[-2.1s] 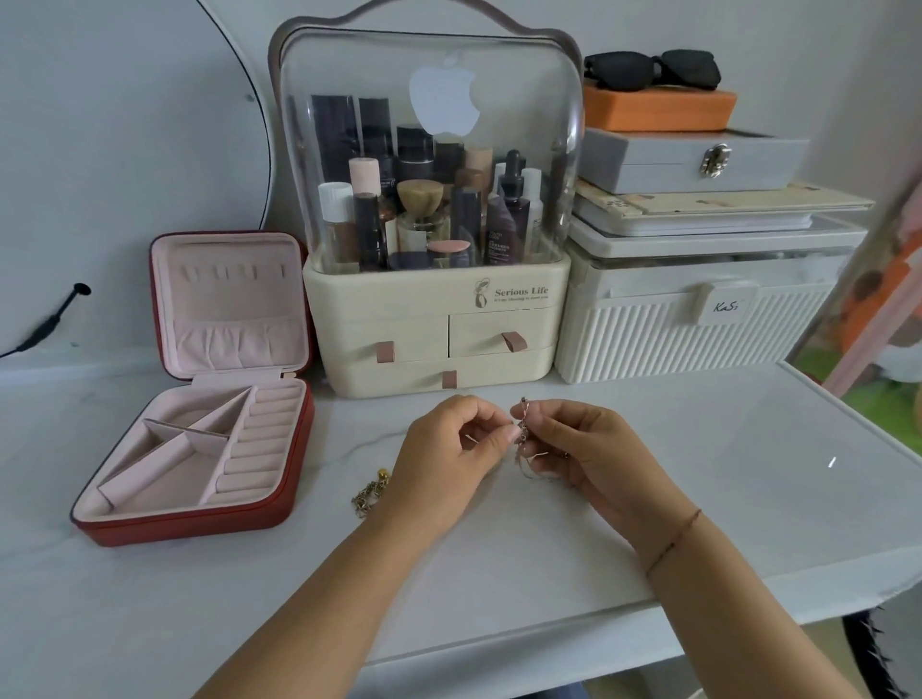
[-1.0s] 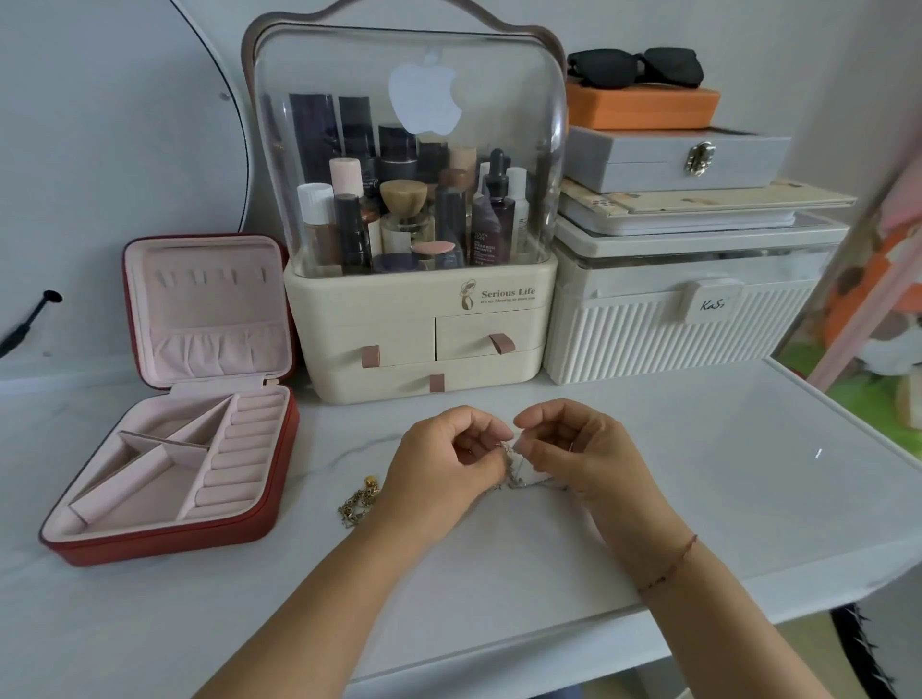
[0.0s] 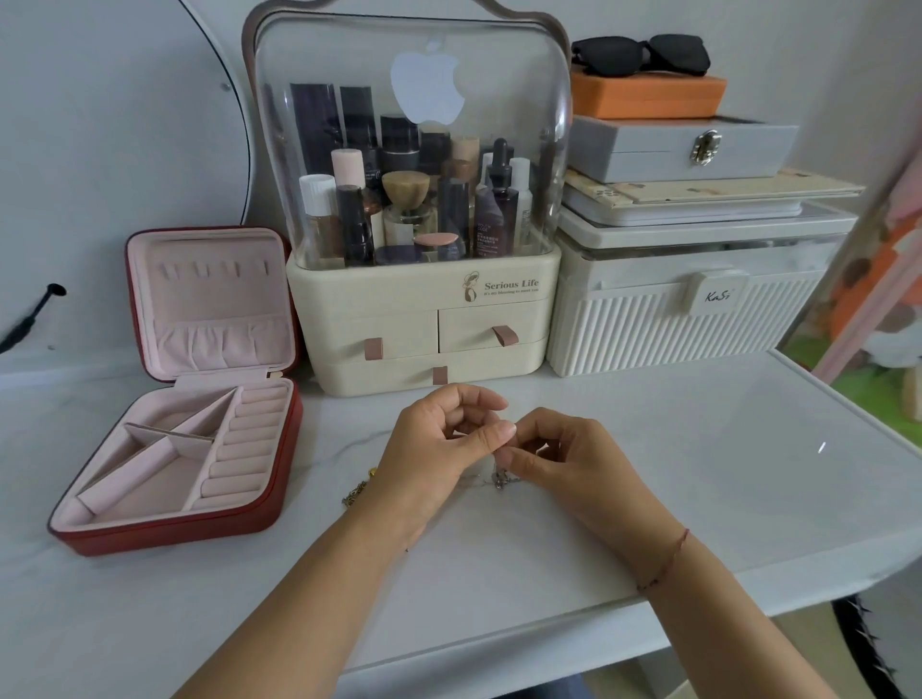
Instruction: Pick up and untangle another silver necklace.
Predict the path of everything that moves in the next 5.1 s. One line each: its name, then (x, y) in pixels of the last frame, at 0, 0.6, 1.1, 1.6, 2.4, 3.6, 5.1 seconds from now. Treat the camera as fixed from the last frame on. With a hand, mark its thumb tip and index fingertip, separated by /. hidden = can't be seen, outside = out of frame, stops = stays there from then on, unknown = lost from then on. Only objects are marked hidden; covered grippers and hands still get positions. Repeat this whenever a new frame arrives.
silver pendant necklace: (501, 473) (521, 455) (512, 458) (516, 458) (514, 456) (517, 446) (508, 435)
left hand: (513, 423)/(509, 404) (522, 441)/(519, 421) (509, 428)/(508, 427) (509, 432)/(514, 434) (507, 429)/(514, 416) (516, 425)/(513, 437) (461, 375)/(459, 406)
right hand: (494, 449)/(500, 454) (515, 434)/(515, 436) (512, 437)/(517, 443) (515, 440)/(518, 442) (515, 430)/(519, 440) (559, 395)/(548, 410) (532, 409)/(540, 423)

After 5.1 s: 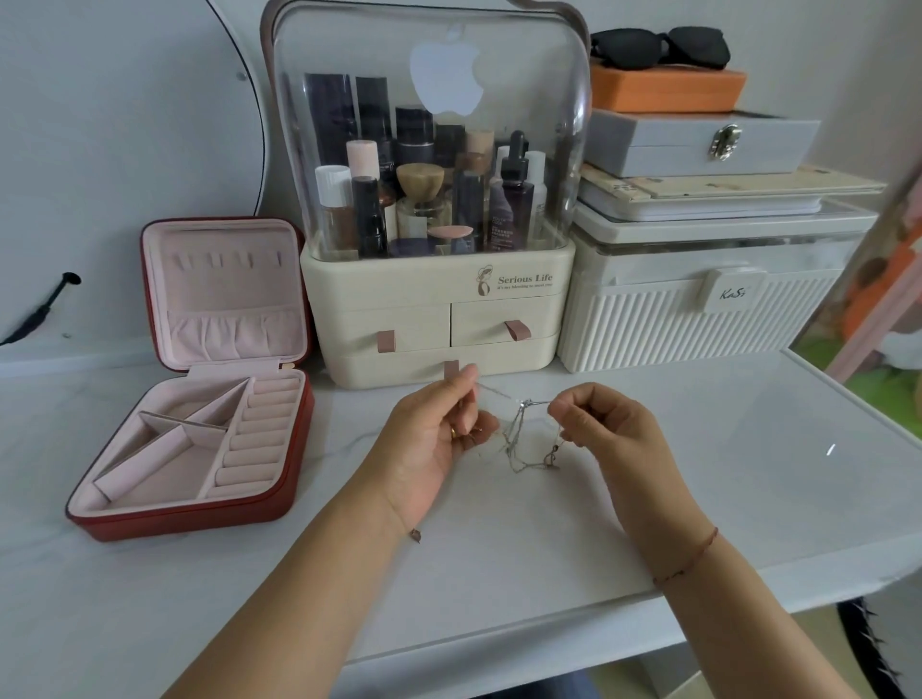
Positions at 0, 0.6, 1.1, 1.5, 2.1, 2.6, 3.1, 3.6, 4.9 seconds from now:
silver pendant necklace: (521, 429) (554, 424) (563, 437) (562, 454) (551, 457) (547, 461) (547, 457) (526, 439) (504, 448)
left hand: (475, 369)/(473, 400) (498, 389)/(522, 396) (523, 426)/(528, 419) (521, 415)/(517, 391) (551, 438)/(548, 428) (553, 440)/(553, 428) (512, 408)/(526, 411) (488, 377)/(498, 393) (510, 418)/(503, 400)
right hand: (545, 404)/(554, 418) (598, 381)/(592, 391) (584, 387)/(579, 397) (576, 387)/(569, 401) (556, 402)/(546, 418) (550, 411)/(538, 422) (540, 408)/(546, 416) (567, 393)/(569, 409) (542, 411)/(553, 428)

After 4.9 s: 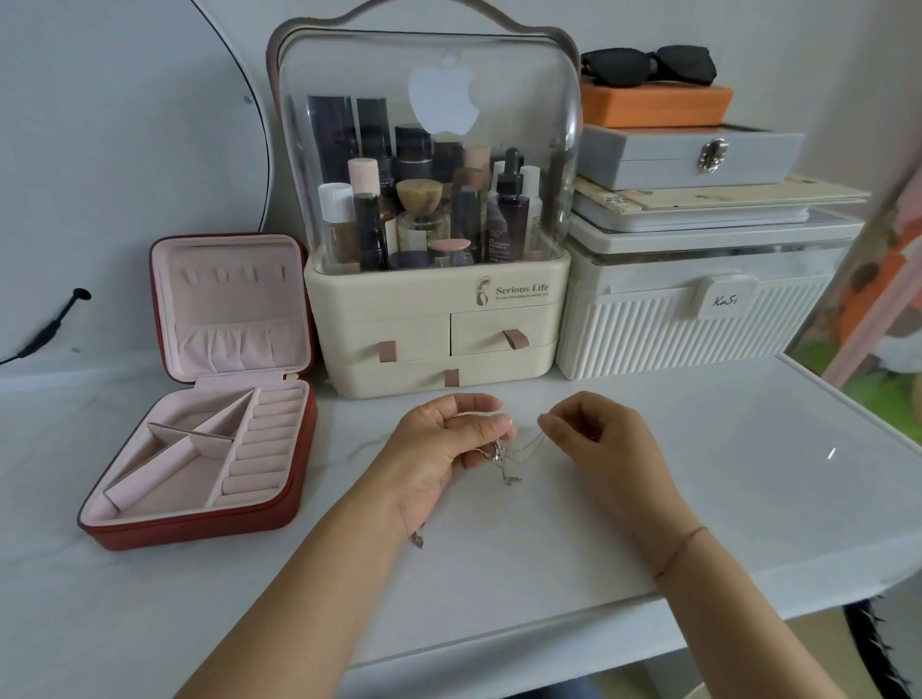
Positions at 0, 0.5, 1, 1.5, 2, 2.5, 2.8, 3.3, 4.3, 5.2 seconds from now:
silver pendant necklace: (504, 454) (505, 459) (495, 468) (501, 458) (531, 458) (525, 456) (513, 448) (521, 458) (529, 456) (497, 419)
left hand: (509, 425)/(502, 408) (503, 417)/(510, 400) (506, 413)/(519, 387) (490, 396)/(502, 376) (531, 422)/(518, 418) (519, 427)/(524, 425) (509, 412)/(518, 418) (520, 429)/(526, 431) (527, 444)/(528, 453) (470, 387)/(480, 397)
right hand: (541, 417)/(551, 434) (528, 427)/(528, 437) (491, 455)/(490, 461) (510, 449)/(510, 456) (536, 427)/(533, 432) (533, 431)/(533, 441) (546, 423)/(542, 426) (530, 439)/(533, 442) (542, 438)/(540, 440) (612, 393)/(610, 401)

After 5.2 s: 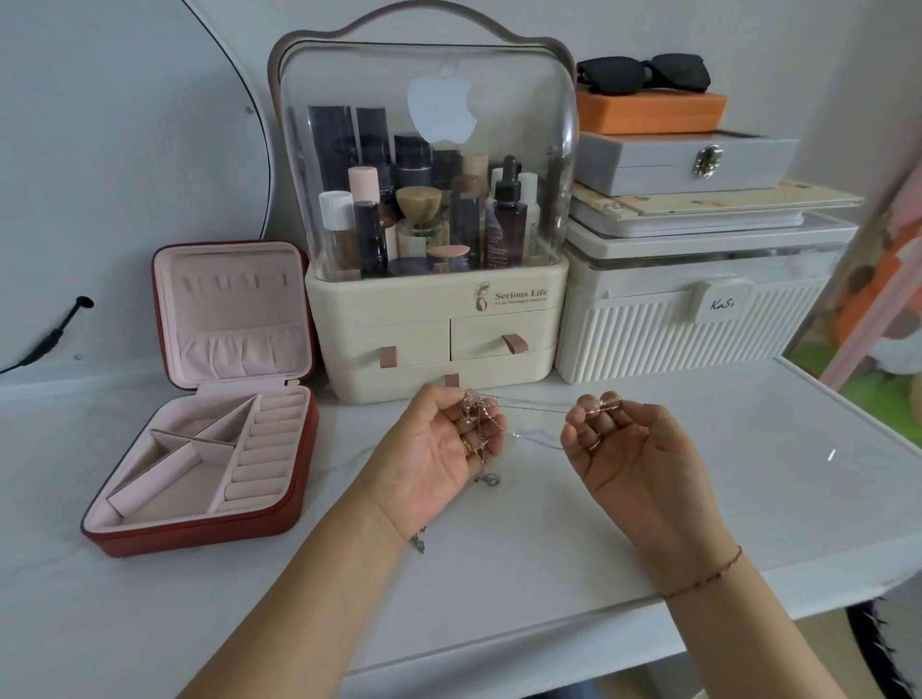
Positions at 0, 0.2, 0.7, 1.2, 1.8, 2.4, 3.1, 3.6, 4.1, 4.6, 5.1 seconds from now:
silver pendant necklace: (497, 424) (487, 417) (488, 421) (498, 423) (497, 430) (506, 415) (489, 410) (495, 420) (510, 427) (511, 449) (542, 421)
left hand: (470, 392)/(480, 401) (464, 379)/(456, 400) (467, 376)/(470, 393) (489, 403)/(498, 409) (485, 392)/(504, 387) (486, 422)/(515, 366) (472, 382)/(490, 343) (481, 388)/(516, 363) (497, 400)/(527, 378) (490, 403)/(485, 408) (512, 424)/(536, 416)
right hand: (611, 397)/(609, 404) (620, 399)/(616, 403) (623, 396)/(612, 400) (603, 414)/(605, 372) (575, 424)/(564, 393) (607, 410)/(596, 373) (587, 421)/(554, 392) (527, 451)/(517, 440) (499, 420)/(511, 427) (546, 388)/(549, 390) (568, 330)/(562, 347)

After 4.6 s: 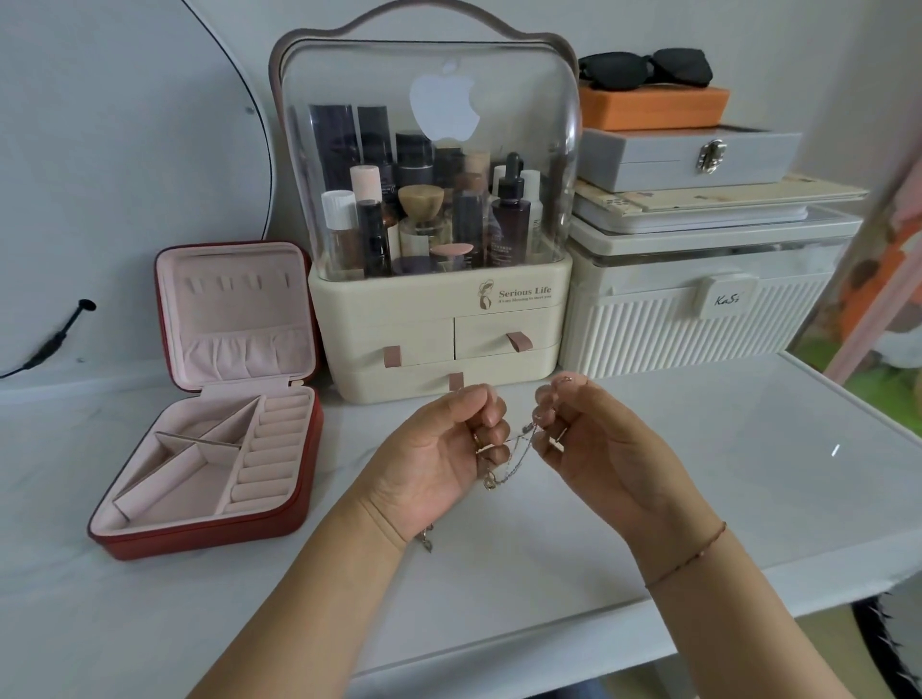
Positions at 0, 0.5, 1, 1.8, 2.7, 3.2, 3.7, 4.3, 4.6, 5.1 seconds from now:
silver pendant necklace: (519, 447) (549, 418) (584, 429) (532, 408) (496, 382) (505, 372) (486, 376) (483, 388) (482, 390) (486, 382)
left hand: (497, 401)/(492, 406) (518, 422)/(542, 414) (548, 396)/(547, 398) (536, 398)/(538, 394) (485, 363)/(493, 357) (480, 348)/(489, 351) (470, 341)/(482, 345) (469, 341)/(482, 344) (475, 342)/(490, 341) (467, 337)/(469, 349)
right hand: (552, 386)/(555, 387) (574, 327)/(568, 344) (548, 299)/(534, 309) (503, 300)/(486, 312) (552, 291)/(542, 300) (548, 292)/(541, 305) (561, 288)/(557, 303) (503, 345)/(496, 327) (472, 372)/(474, 373) (489, 336)/(491, 346)

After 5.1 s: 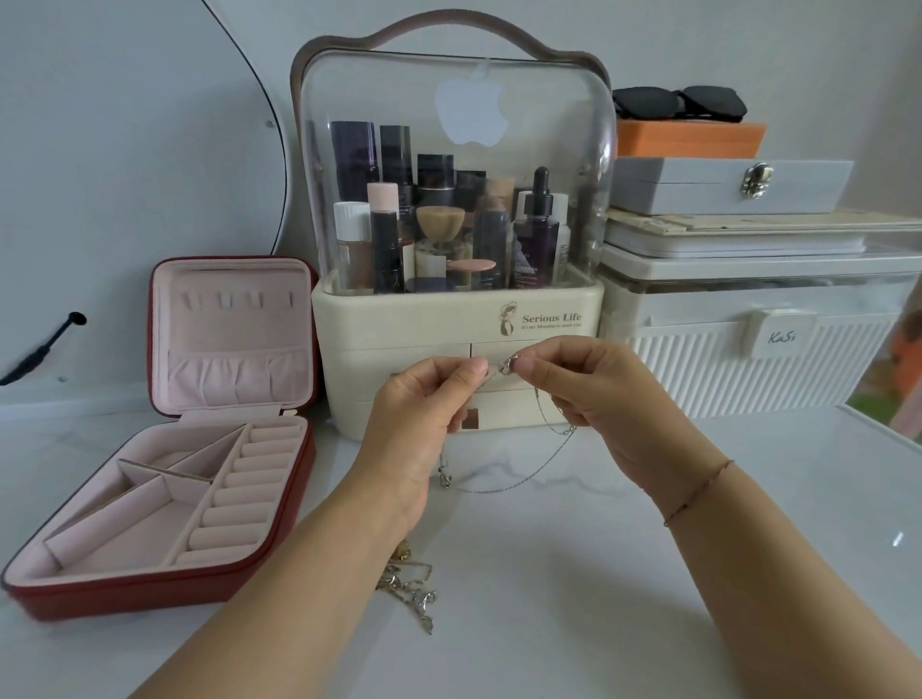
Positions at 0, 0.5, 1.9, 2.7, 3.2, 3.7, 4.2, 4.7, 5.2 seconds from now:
silver pendant necklace: (507, 415) (501, 418) (522, 418) (527, 443) (532, 424) (482, 411) (485, 458) (478, 458) (474, 460)
left hand: (486, 361)/(488, 376) (459, 344)/(473, 376) (499, 382)/(510, 399) (531, 399)/(542, 406) (514, 419)/(523, 441) (492, 354)/(492, 362) (498, 364)/(499, 370) (484, 355)/(492, 359) (482, 346)/(483, 354)
right hand: (513, 362)/(514, 373) (514, 363)/(513, 373) (527, 342)/(529, 355) (524, 347)/(518, 354) (596, 294)/(590, 301) (526, 373)/(528, 381) (491, 437)/(487, 439) (473, 435)/(478, 429) (450, 437)/(465, 437)

